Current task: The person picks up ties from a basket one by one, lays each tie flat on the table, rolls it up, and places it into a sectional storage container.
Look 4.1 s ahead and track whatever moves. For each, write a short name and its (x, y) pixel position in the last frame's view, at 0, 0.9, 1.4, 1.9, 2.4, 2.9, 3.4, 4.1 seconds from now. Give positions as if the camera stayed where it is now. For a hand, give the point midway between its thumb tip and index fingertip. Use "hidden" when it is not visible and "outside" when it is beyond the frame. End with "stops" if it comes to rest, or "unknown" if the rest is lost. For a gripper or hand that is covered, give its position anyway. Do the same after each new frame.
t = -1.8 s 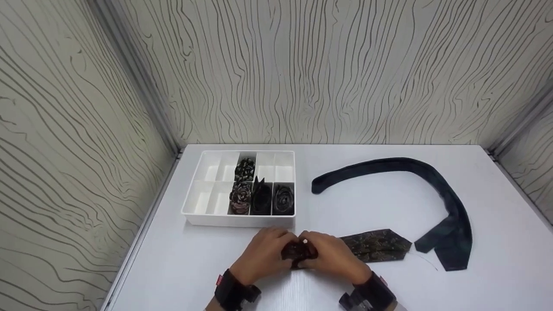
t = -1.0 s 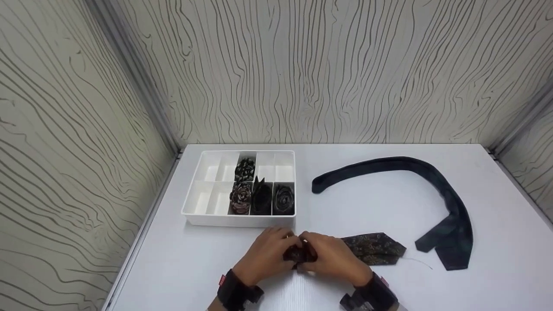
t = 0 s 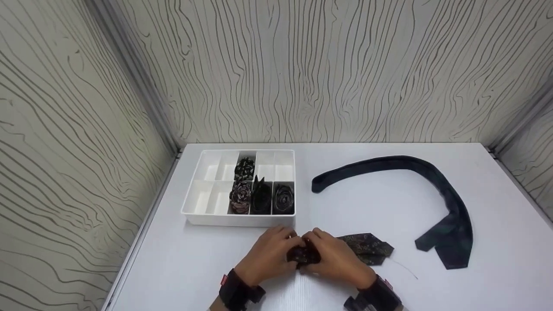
brown patterned tie: (303, 253) (308, 254) (308, 254) (309, 254) (311, 255) (313, 256) (311, 254) (309, 242)
left hand: (308, 262) (311, 262) (314, 262) (313, 260) (316, 261) (318, 261) (314, 252) (311, 237)
right hand: (308, 261) (313, 260) (314, 261) (314, 259) (315, 258) (317, 256) (322, 259) (320, 248)

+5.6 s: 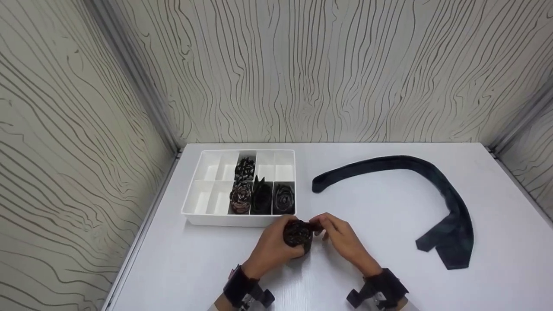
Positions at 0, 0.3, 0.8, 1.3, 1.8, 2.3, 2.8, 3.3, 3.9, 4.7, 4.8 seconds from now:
brown patterned tie: (299, 234) (283, 206) (268, 162) (264, 157) (266, 158) (268, 159) (269, 158) (270, 159) (266, 165) stops
dark green and navy tie: (422, 166) (422, 166) (422, 166) (422, 166) (422, 166) (422, 166) (422, 166) (422, 166) (419, 165) (408, 179) (404, 181)
left hand: (308, 242) (293, 212) (275, 168) (270, 165) (273, 167) (274, 168) (275, 165) (273, 168) (265, 171) (323, 231) (323, 236)
right hand: (321, 227) (314, 217) (300, 219) (300, 219) (300, 220) (301, 220) (301, 221) (301, 226) (319, 200) (318, 230) (317, 236)

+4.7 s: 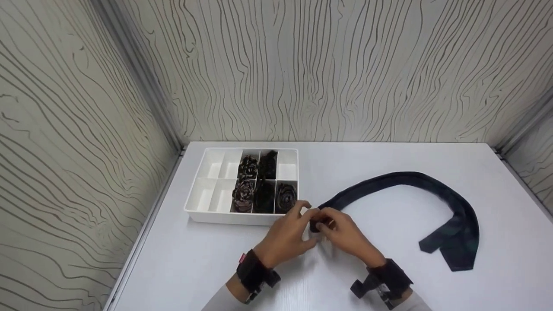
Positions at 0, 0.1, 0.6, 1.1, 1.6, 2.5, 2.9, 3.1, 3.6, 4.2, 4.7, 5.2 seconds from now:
dark green and navy tie: (413, 179) (409, 182) (386, 199) (358, 215) (349, 223) (353, 241) (353, 240) (358, 240) (360, 239) (374, 238) stops
left hand: (326, 231) (326, 236) (285, 233) (256, 234) (237, 230) (225, 234) (223, 235) (230, 235) (239, 234) (255, 235) (271, 239) (271, 245)
right hand: (321, 230) (321, 236) (415, 225) (450, 237) (456, 241) (473, 249) (457, 241) (416, 249) (381, 249) (340, 255) (312, 251) (287, 253)

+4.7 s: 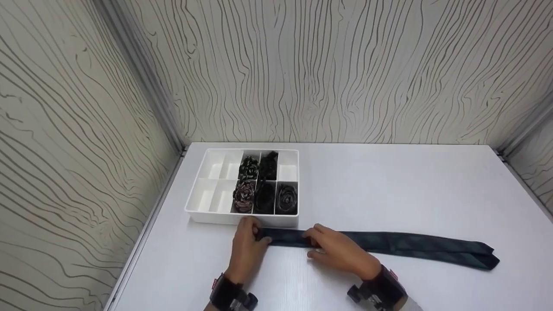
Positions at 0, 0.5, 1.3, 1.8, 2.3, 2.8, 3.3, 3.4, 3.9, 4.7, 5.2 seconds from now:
left hand: (272, 240) (271, 246) (273, 247) (282, 251) (288, 255) (297, 258) (305, 260) (307, 258) (311, 257) (318, 259) (322, 258)
right hand: (312, 252) (288, 254) (278, 251) (283, 251) (294, 252) (302, 258) (308, 259) (310, 258) (313, 259) (319, 259) (322, 260)

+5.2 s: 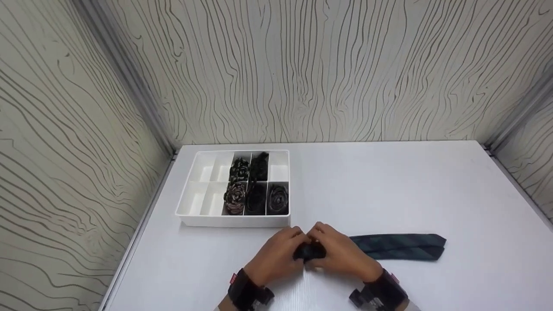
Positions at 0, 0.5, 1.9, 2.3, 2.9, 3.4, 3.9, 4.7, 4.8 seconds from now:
dark green and navy tie: (371, 245) (367, 247) (316, 255) (317, 256) (318, 257) (321, 261) (325, 263) stops
left hand: (314, 257) (314, 261) (319, 263) (323, 262) (324, 264) (328, 268) (331, 269) stops
right hand: (315, 260) (315, 262) (318, 263) (321, 262) (323, 264) (325, 268) (331, 270) stops

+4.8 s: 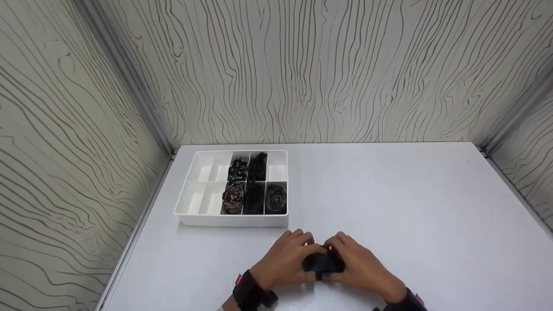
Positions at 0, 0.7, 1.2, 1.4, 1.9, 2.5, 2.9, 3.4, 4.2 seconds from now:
dark green and navy tie: (323, 263) (325, 260) (322, 262) (320, 262) (311, 246) (305, 234) (275, 184) (277, 158) (280, 160)
left hand: (330, 270) (328, 266) (327, 257) (327, 258) (320, 248) (312, 240) (284, 192) (280, 163) (284, 166)
right hand: (331, 269) (337, 275) (334, 272) (333, 268) (325, 251) (318, 233) (307, 211) (291, 203) (292, 204)

